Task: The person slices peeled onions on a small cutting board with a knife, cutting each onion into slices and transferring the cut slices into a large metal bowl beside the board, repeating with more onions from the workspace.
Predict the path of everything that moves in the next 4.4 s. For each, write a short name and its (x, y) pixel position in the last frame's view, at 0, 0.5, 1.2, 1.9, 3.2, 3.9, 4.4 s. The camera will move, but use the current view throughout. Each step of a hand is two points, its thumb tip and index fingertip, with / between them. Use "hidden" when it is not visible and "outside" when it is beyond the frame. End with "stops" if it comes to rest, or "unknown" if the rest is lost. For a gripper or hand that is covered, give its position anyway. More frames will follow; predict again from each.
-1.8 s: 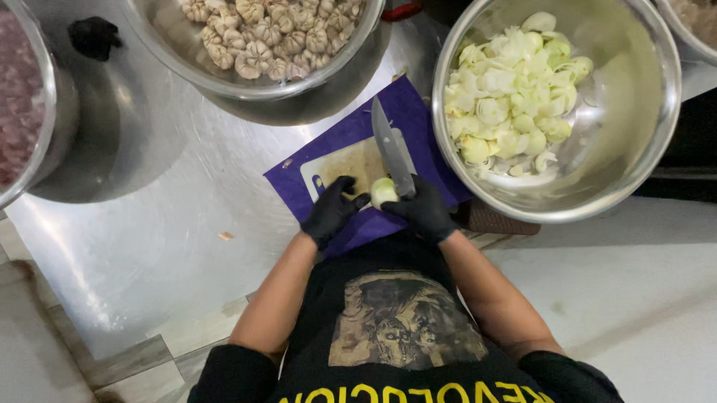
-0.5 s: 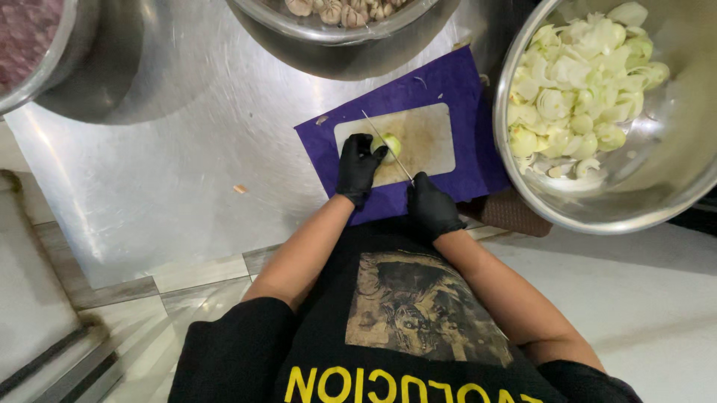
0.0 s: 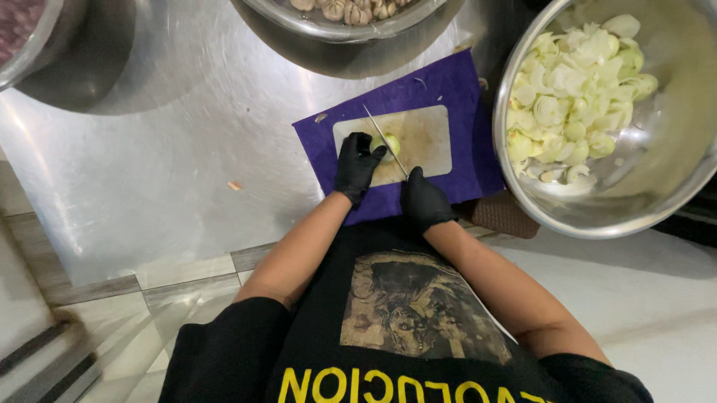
large kitchen knife: (389, 147) (378, 140) (407, 138) (408, 163) (399, 155) stops
peeled onion: (388, 147) (382, 151) (390, 148) (393, 153) (398, 151) stops
left hand: (386, 150)/(370, 139) (383, 162)/(371, 136) (384, 165)/(393, 141) (390, 164)/(393, 146) (391, 169)/(393, 153) (392, 166)/(393, 150) (394, 166)/(391, 156)
right hand: (406, 183)/(415, 181) (392, 174)/(401, 169) (417, 173)/(427, 171) (413, 196)/(422, 192) (412, 192)/(420, 188) (411, 192)/(419, 183) (416, 187)/(421, 182)

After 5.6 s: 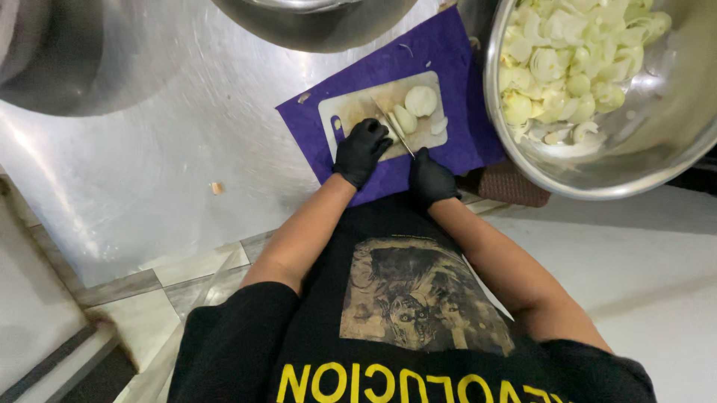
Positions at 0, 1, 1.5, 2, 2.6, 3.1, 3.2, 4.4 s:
large kitchen knife: (399, 133) (390, 139) (394, 141) (389, 136) (388, 136) (389, 144) (389, 144) (417, 169)
left hand: (389, 141)/(385, 132) (387, 143)/(385, 134) (388, 143)/(384, 134) (388, 144)/(386, 135) (388, 146)/(384, 139) (385, 145)/(383, 139) (385, 146)/(383, 139) (384, 119)/(377, 115)
right hand: (414, 167)/(422, 156) (409, 173)/(417, 159) (407, 170)/(416, 161) (409, 172)/(417, 157) (407, 171)/(415, 161) (404, 177)/(412, 169) (403, 183)/(415, 172) (442, 209)/(448, 201)

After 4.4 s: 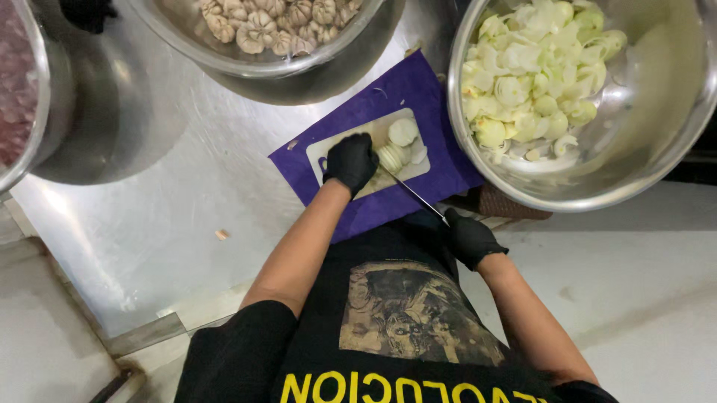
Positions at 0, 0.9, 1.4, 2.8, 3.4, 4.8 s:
large kitchen knife: (414, 195) (381, 174) (381, 163) (384, 161) (383, 168) (377, 169)
peeled onion: (391, 156) (353, 169) (371, 172) (366, 166) (377, 164) (379, 163)
left hand: (376, 152)/(370, 149) (353, 166)/(346, 153) (364, 178)/(373, 162) (372, 175)/(360, 157) (371, 176)/(370, 164) (371, 176)/(366, 168)
right hand: (443, 231)/(448, 222) (399, 194)/(409, 193) (396, 191)/(406, 187) (391, 191)/(393, 200) (396, 196)/(408, 188) (393, 200)/(405, 190)

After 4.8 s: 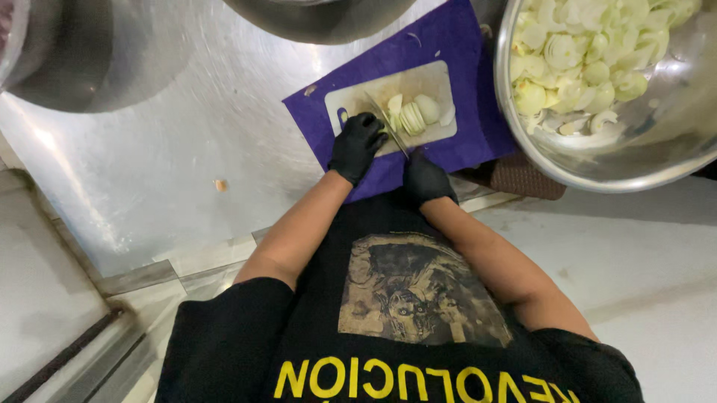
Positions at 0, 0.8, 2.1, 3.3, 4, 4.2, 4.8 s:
large kitchen knife: (391, 130) (390, 128) (396, 143) (391, 127) (396, 126) (402, 120) (395, 137)
peeled onion: (394, 123) (393, 121) (391, 124) (399, 116) (401, 117) (408, 113) (406, 124)
right hand: (405, 165)/(419, 156) (408, 165)/(418, 153) (414, 177)/(426, 170) (416, 158)/(425, 147) (407, 153)/(417, 145) (419, 155)/(431, 149) (410, 180)/(426, 157)

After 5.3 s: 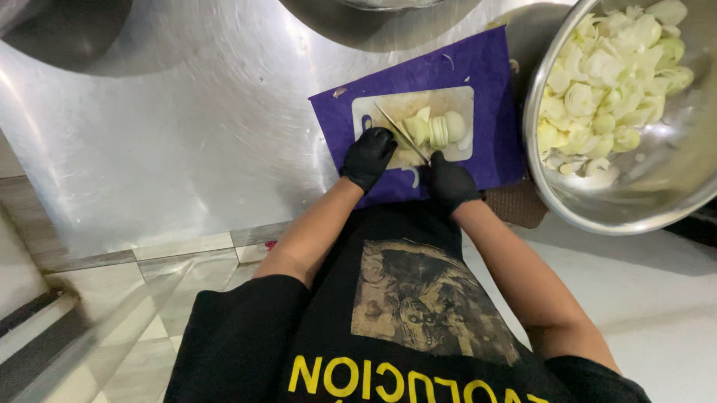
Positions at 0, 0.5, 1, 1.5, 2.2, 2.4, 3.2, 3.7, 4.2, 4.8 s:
large kitchen knife: (406, 137) (409, 145) (404, 150) (411, 151) (484, 146) (631, 122) (539, 83) (551, 73) (570, 67) (582, 98)
small white cutting board: (413, 129) (413, 129) (413, 129) (413, 129) (413, 129) (413, 129) (413, 129) (405, 122) (416, 126) (422, 110)
peeled onion: (418, 131) (419, 134) (419, 134) (417, 129) (417, 125) (419, 126) (413, 123) (413, 123) (422, 123) (433, 106)
left hand: (397, 143)/(393, 137) (396, 146)/(393, 140) (395, 149)/(394, 141) (398, 142)/(390, 134) (402, 167)/(403, 163) (401, 143)/(406, 127) (394, 159)/(394, 149) (355, 112)/(332, 111) (366, 104)/(353, 99) (338, 88)/(344, 76)
right hand: (423, 168)/(435, 161) (422, 177)/(434, 173) (417, 189)/(434, 178) (422, 178)/(431, 177) (483, 186)/(489, 177) (560, 159)/(565, 160) (511, 138)/(532, 134) (525, 118)/(540, 124) (537, 108)/(545, 122) (552, 152)/(557, 162)

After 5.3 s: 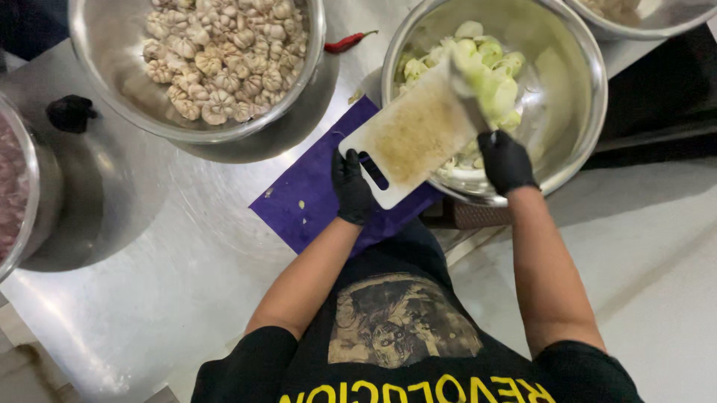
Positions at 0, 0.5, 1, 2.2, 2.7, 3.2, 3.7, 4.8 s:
large kitchen knife: (469, 101) (437, 122) (433, 126) (364, 187) (359, 199) (354, 195) (379, 182) (368, 197)
small white cutting board: (412, 134) (333, 213) (333, 197) (345, 201) stops
peeled onion: hidden hidden (439, 155) (358, 196) (363, 204) stops
left hand: (351, 153)/(350, 143) (283, 221)/(286, 213) (290, 195)/(286, 200) (368, 200)/(341, 179) (370, 209)/(353, 200) (359, 207)/(347, 205) (352, 217)/(349, 200) (361, 217)/(361, 199)
right hand: (481, 134)/(490, 140) (445, 161)/(447, 153) (439, 167)/(448, 141) (390, 221)/(391, 207) (386, 228)/(395, 219) (377, 221)/(386, 214) (397, 210)/(405, 204) (390, 230)/(397, 217)

